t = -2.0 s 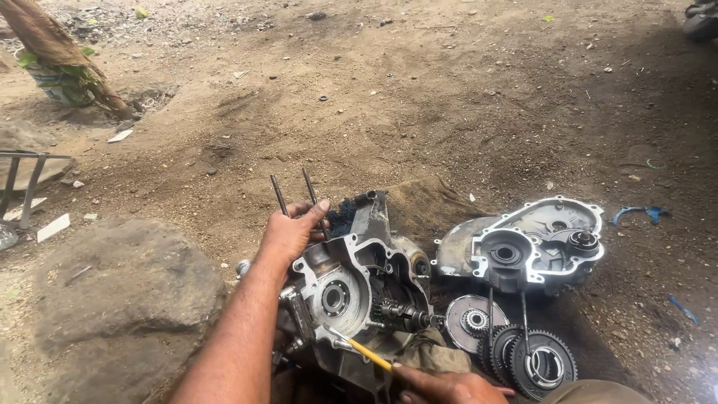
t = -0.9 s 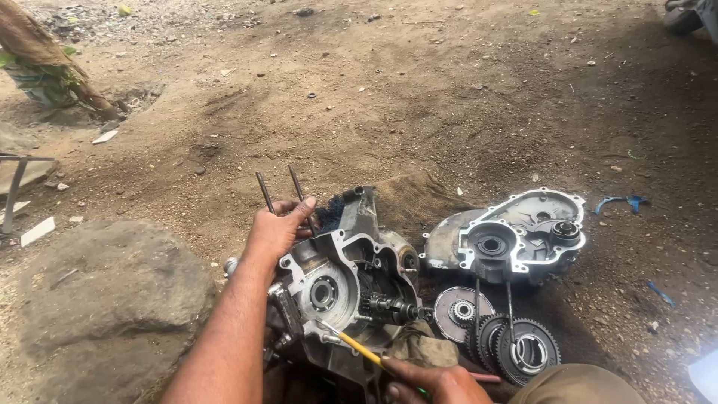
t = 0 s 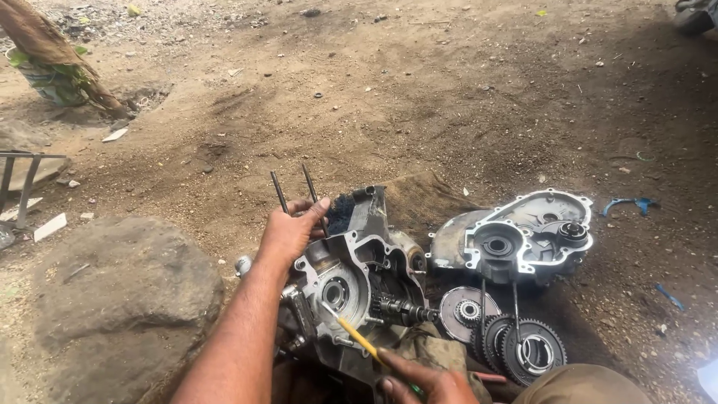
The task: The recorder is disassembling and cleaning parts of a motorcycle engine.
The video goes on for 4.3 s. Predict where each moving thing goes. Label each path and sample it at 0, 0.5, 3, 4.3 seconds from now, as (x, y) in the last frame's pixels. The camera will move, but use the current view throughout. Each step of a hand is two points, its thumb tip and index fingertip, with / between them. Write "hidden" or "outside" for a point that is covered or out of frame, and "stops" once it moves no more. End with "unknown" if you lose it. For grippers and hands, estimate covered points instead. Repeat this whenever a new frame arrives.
engine crankcase half with gear shaft: (355, 286) (354, 287) (363, 296) (369, 276)
dirty olive rag: (433, 351) (433, 351) hidden (385, 316)
left hand: (327, 205)/(317, 211) (328, 207)/(319, 214) (350, 213)/(330, 213) (373, 213)/(353, 214)

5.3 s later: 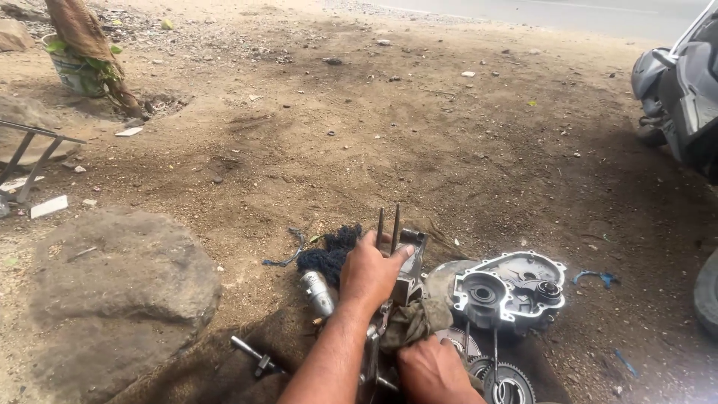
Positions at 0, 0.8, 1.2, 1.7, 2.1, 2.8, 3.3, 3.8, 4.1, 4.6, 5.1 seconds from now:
dirty olive rag: (415, 325) (452, 346) (402, 328) (403, 342) (389, 346) (391, 343) (401, 354) (391, 335) (406, 360) (390, 347) (383, 363)
left hand: (413, 249)/(389, 244) (412, 249)/(390, 244) (411, 252)/(389, 247) (411, 253)/(392, 250) (410, 253)/(391, 250) (411, 256)/(390, 252) (410, 256)/(390, 250) (407, 256)/(388, 249) (408, 258)/(390, 251) stops
right hand: (415, 370)/(418, 366) (476, 342)/(461, 329) (400, 374)/(389, 345) (413, 367)/(397, 365) (405, 369)/(395, 370) (401, 370)/(379, 329) (406, 354)/(387, 342) (405, 371)/(380, 341) (418, 359)/(398, 349) (402, 380)/(386, 343) (388, 384)/(369, 360)

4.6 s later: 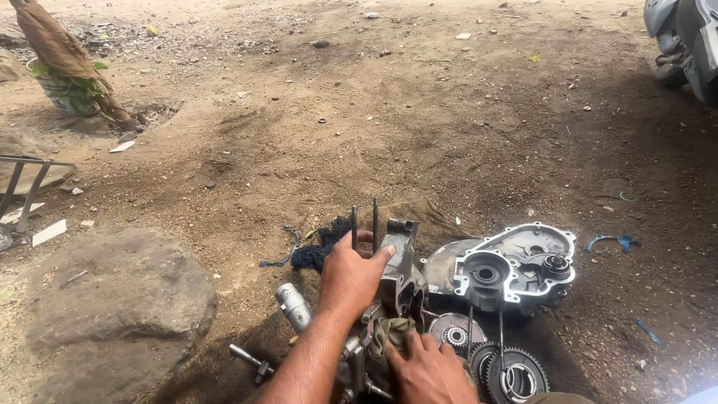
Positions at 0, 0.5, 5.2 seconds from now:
dirty olive rag: (390, 342) (384, 360) hidden
right hand: (404, 376)/(386, 339) (390, 382)/(370, 358) unknown

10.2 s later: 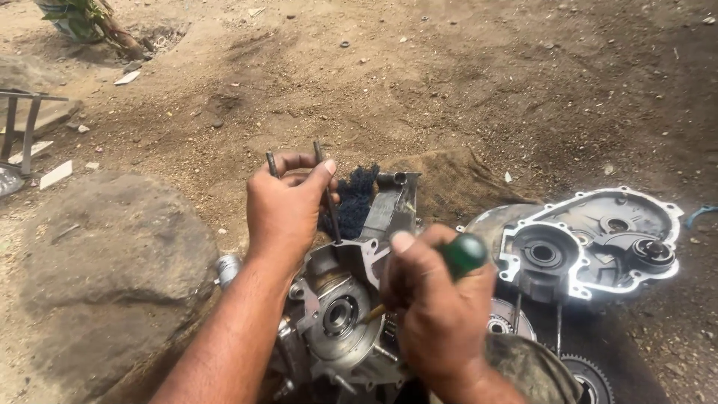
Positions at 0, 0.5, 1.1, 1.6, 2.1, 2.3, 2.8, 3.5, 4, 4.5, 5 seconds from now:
screwdriver with green handle and yellow shaft: (415, 288) (415, 292) (441, 273) (407, 295) (407, 299) (412, 308) (417, 312) (426, 293) stops
right hand: (394, 244)/(405, 286) (388, 250)/(396, 291) (417, 226)/(436, 271) (399, 251)/(415, 294) (393, 257)/(406, 298) (389, 264)/(402, 307) (378, 274)/(393, 319) (398, 257)/(411, 300) (407, 248)/(421, 292) (399, 255)/(411, 300) (405, 251)/(419, 295)

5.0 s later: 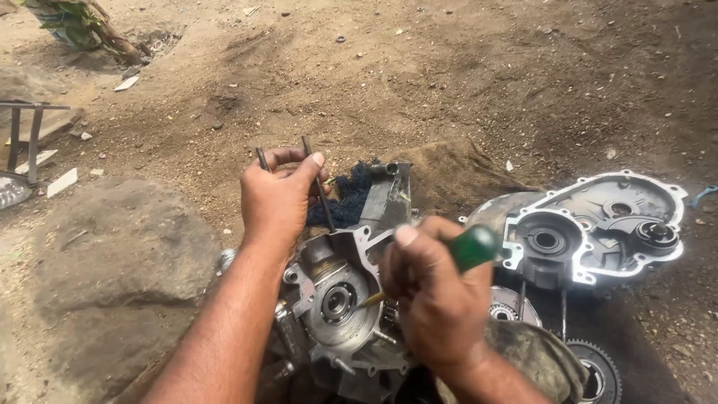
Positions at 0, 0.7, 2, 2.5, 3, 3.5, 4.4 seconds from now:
screwdriver with green handle and yellow shaft: (421, 274) (406, 277) (408, 283) (383, 296) (394, 300) (396, 295) (436, 267)
left hand: (318, 158)/(306, 156) (317, 155)/(307, 155) (327, 161)/(317, 164) (325, 161)/(317, 164) (336, 167)/(325, 171) (333, 161)/(325, 165) (333, 159)/(324, 162)
right hand: (397, 239)/(413, 281) (403, 231)/(415, 271) (395, 240)/(410, 278) (355, 267)/(367, 304) (364, 267)/(379, 304) (387, 246)/(404, 288) (412, 236)/(425, 273)

